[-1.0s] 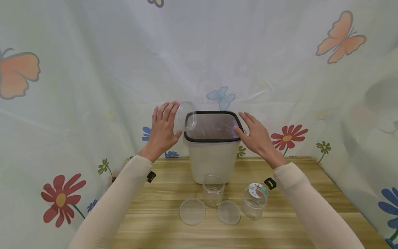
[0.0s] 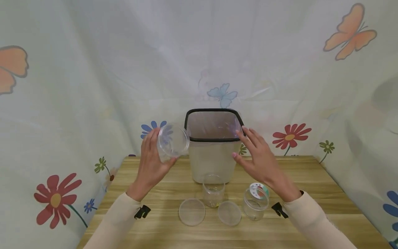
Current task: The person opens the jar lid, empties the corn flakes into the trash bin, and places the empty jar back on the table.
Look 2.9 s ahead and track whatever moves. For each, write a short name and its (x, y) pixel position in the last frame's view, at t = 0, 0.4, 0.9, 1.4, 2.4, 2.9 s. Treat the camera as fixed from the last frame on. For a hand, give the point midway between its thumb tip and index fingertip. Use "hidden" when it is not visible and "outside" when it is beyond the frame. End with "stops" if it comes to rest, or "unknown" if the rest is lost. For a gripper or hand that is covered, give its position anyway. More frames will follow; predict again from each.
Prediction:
clear plastic jar: (172, 142) (172, 154) (173, 167) (176, 174) (177, 182) (176, 183)
left hand: (173, 143) (173, 154) (175, 166) (177, 174) (178, 181) (177, 183)
right hand: (237, 143) (232, 155) (228, 167) (226, 176) unknown

